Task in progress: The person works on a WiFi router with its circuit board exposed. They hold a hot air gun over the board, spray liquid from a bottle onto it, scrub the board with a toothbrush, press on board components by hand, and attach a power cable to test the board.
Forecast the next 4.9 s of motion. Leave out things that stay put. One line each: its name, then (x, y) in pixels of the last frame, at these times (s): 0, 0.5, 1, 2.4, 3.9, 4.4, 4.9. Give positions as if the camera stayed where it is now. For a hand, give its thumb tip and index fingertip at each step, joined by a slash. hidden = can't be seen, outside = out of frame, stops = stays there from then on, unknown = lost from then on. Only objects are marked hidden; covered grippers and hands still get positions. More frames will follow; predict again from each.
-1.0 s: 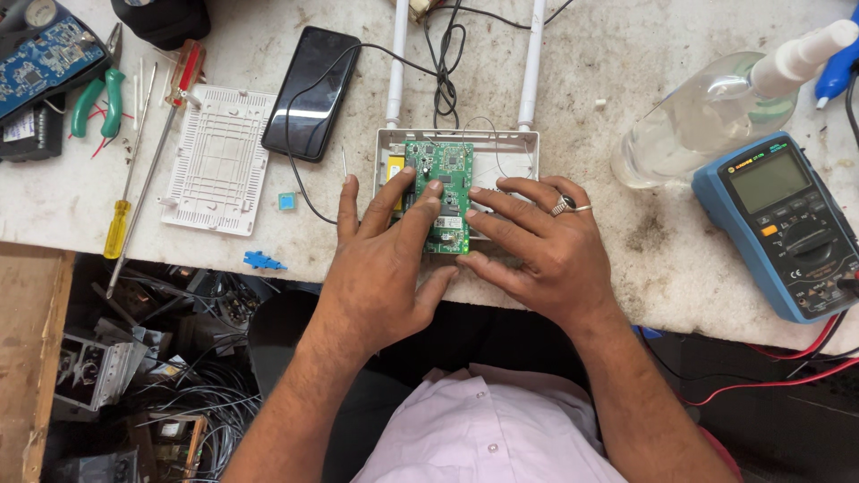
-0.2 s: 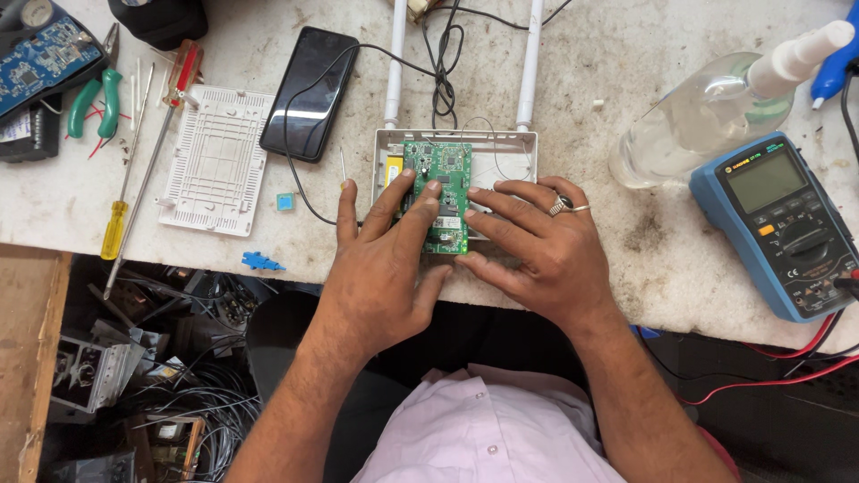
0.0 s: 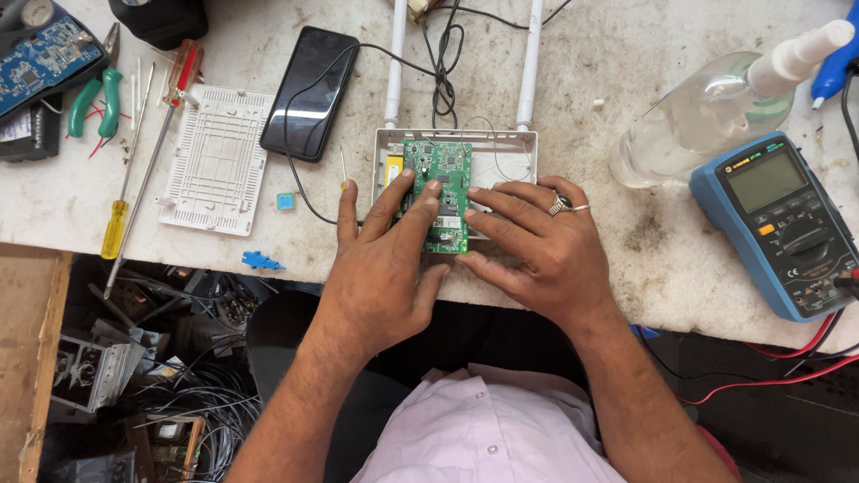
left hand: (442, 270)/(433, 189) (446, 273)/(434, 202) (448, 256)/(443, 202) (444, 256)/(432, 191) (441, 260)/(433, 196) (460, 258)/(409, 161) (431, 214)/(404, 193)

